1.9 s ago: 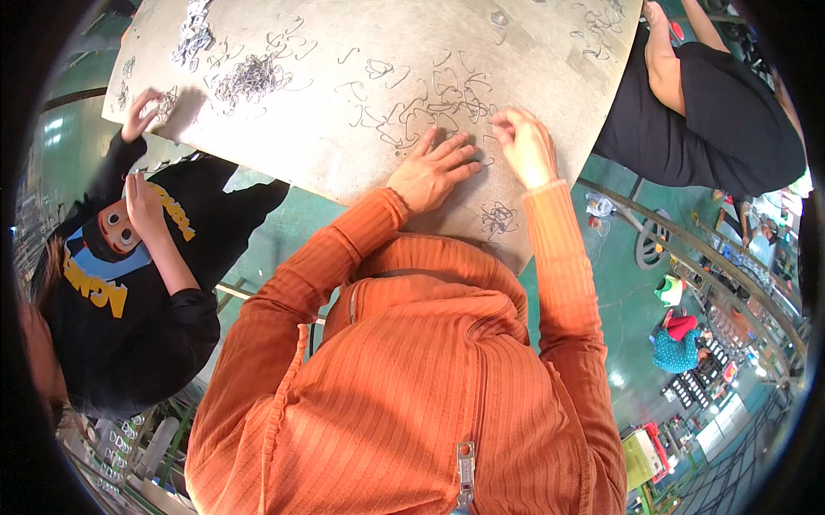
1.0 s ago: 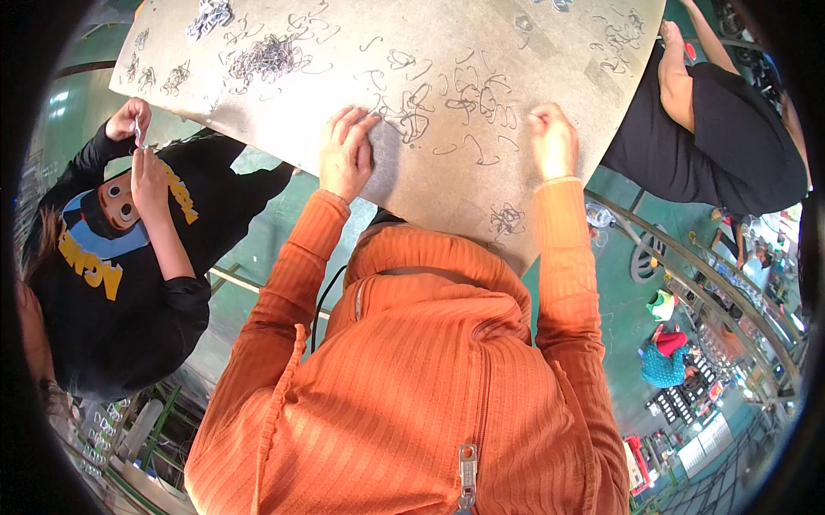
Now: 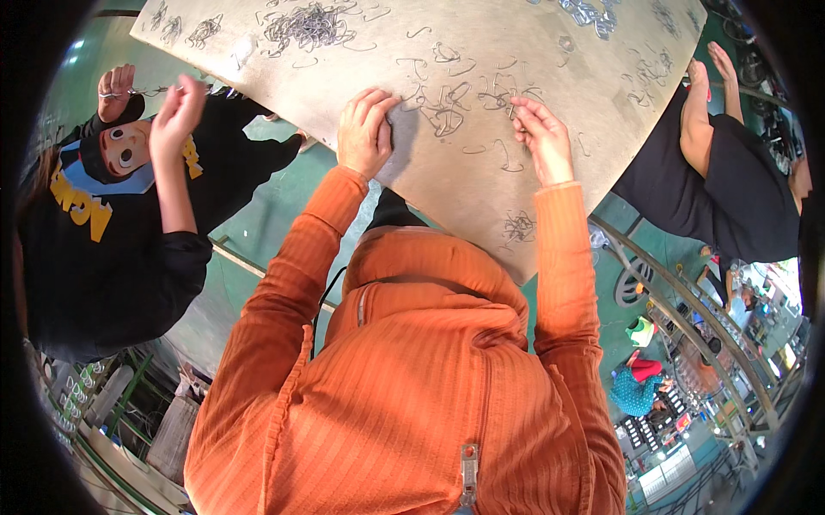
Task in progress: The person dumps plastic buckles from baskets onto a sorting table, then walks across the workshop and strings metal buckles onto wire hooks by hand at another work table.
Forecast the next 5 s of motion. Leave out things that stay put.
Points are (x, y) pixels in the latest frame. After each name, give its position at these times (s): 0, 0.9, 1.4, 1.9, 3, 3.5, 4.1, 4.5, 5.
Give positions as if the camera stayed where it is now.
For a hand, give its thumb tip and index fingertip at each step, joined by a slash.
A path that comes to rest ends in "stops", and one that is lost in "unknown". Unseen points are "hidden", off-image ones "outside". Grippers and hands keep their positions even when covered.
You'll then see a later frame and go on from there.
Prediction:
left hand: (384, 120)/(396, 99) (376, 140)/(390, 121) (365, 152)/(379, 132) (352, 165)/(367, 148) (366, 176)/(389, 158) (337, 159)/(348, 140) (357, 164)/(373, 150) (352, 169)/(367, 155) (363, 126)/(378, 111)
right hand: (516, 110)/(514, 104) (487, 102)/(481, 97) (448, 98)/(453, 94) (518, 178)/(514, 168) (470, 164)/(466, 154) (435, 146)/(440, 144) (547, 213)/(553, 202) (465, 140)/(487, 118) (409, 131)/(403, 111)

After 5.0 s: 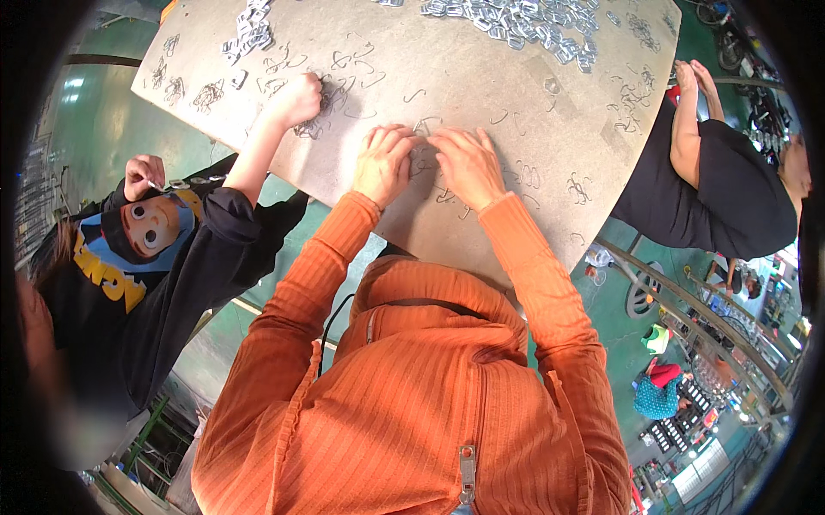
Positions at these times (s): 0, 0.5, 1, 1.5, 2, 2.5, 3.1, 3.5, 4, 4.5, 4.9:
silver metal buckle: hidden hidden hidden hidden hidden hidden (494, 82) (521, 133) (532, 147) (575, 149) (565, 133)
thin wire hook: hidden hidden hidden hidden hidden hidden hidden (567, 152) (548, 144) (590, 139) (577, 124)
left hand: (404, 150)/(419, 135) (416, 98)/(409, 94) (546, 141)/(547, 133) (486, 154)/(509, 139) (507, 148)/(518, 140) (518, 17)/outside (510, 82)/(515, 77) (519, 111)/(530, 122) (533, 156)/(538, 122) (528, 79)/(532, 64) (547, 62)/(543, 52)
right hand: (447, 154)/(440, 135) (501, 132)/(505, 120) (558, 151)/(559, 149) (584, 176)/(590, 164) (528, 183)/(533, 180) (532, 195)/(533, 190) (528, 188)/(526, 185) (567, 161)/(564, 158) (554, 150)/(553, 148) (588, 141)/(588, 142) (577, 127)/(578, 128)

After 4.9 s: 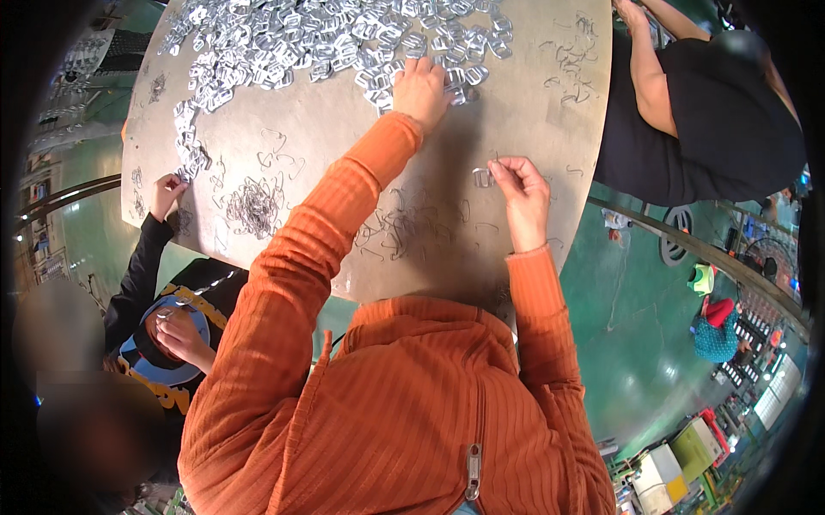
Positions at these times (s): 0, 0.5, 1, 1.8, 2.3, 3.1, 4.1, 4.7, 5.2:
silver metal buckle: (483, 178) (477, 183) (486, 188) (492, 171) (481, 146) (460, 104) (516, 103) (489, 114) (482, 110)
silver metal buckle: hidden hidden hidden (493, 131) (484, 96) (464, 94) (523, 96) (498, 107) (482, 90)
silver metal buckle: hidden hidden hidden hidden hidden hidden hidden (476, 69) (497, 62)
thin wire hook: (495, 161) (491, 165) (500, 171) (504, 152) hidden hidden hidden hidden (485, 100)
thin wire hook: hidden hidden hidden hidden hidden hidden (537, 88) (511, 96) (492, 82)
left hand: (451, 90)/(443, 80) (458, 90)/(447, 82) (452, 102)/(445, 86) (489, 132)/(489, 128) (479, 100)/(484, 89) (452, 95)/(453, 88) (425, 43)/(412, 38) (472, 56)/(472, 54) (480, 59)/(479, 51)
right hand: (495, 165)/(497, 164) (490, 169)/(492, 168) (498, 177)/(500, 174) (505, 159)/(508, 156) (507, 156)/(510, 150) (510, 169)/(515, 165) (542, 98)/(560, 103) (516, 103)/(530, 105) (505, 93)/(515, 93)

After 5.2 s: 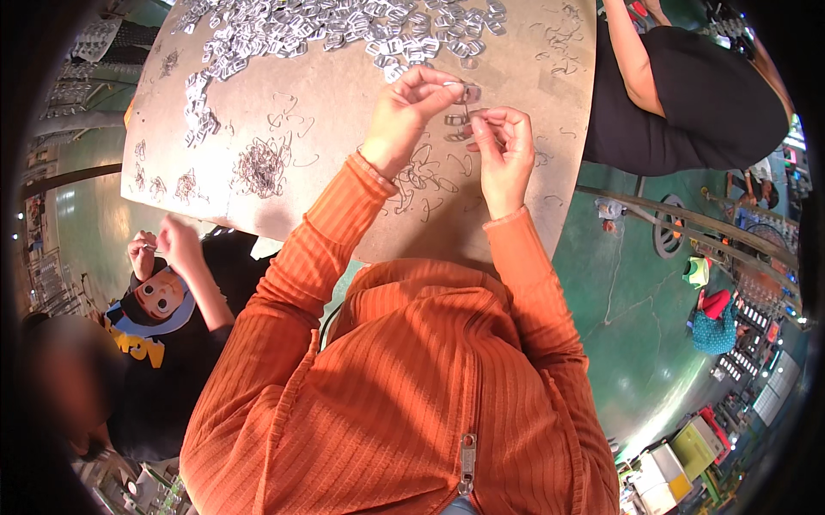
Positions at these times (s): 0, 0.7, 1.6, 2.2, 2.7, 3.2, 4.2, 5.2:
silver metal buckle: (456, 136) (400, 104) (438, 103) (466, 72) (488, 49) (475, 34) hidden (523, 106)
silver metal buckle: (456, 118) (394, 88) (445, 96) (470, 68) (491, 47) (487, 35) hidden (496, 87)
silver metal buckle: (469, 93) (395, 63) (454, 88) (479, 86) (495, 46) (499, 34) hidden (470, 67)
silver metal buckle: hidden hidden hidden hidden (413, 33) (412, 35) outside (451, 44)
thin wire hook: (459, 127) (397, 96) hidden hidden hidden hidden hidden (509, 95)
thin wire hook: (467, 109) (395, 75) hidden hidden hidden hidden hidden (482, 76)
thin wire hook: hidden (469, 162) (480, 129) (496, 82) (517, 47) (513, 32) (517, 10) (458, 56)
left hand: (453, 91)/(453, 84) (385, 65)/(384, 56) (437, 87)/(442, 77) (473, 93)/(471, 81) (450, 62)/(451, 56) (418, 43)/(403, 38) outside (438, 43)/(429, 44)
right hand: (478, 119)/(487, 119) (475, 160)/(484, 156) (478, 133)/(485, 129) (510, 81)/(526, 82) (520, 55)/(541, 55) (512, 43)/(532, 41) (509, 40)/(532, 18) (523, 106)/(533, 100)

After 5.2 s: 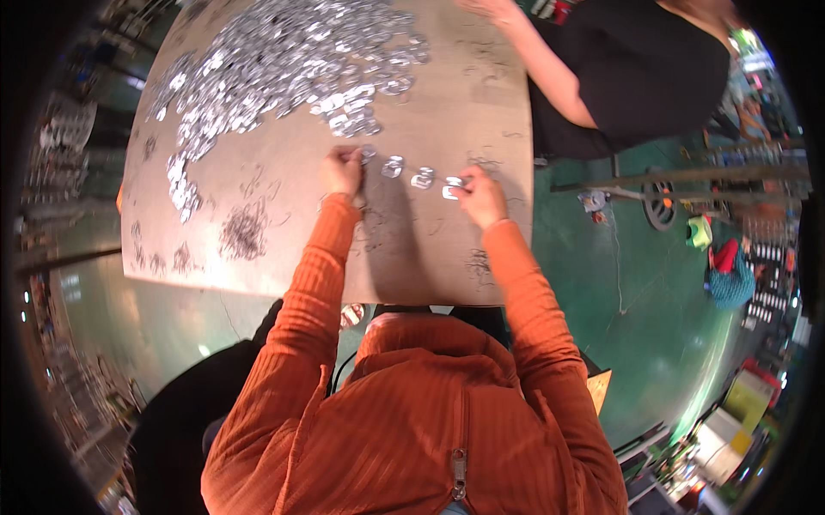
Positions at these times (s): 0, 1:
left hand: (359, 150)/(352, 151) (720, 252)/(724, 256)
right hand: (453, 190)/(463, 178) (654, 283)/(652, 279)

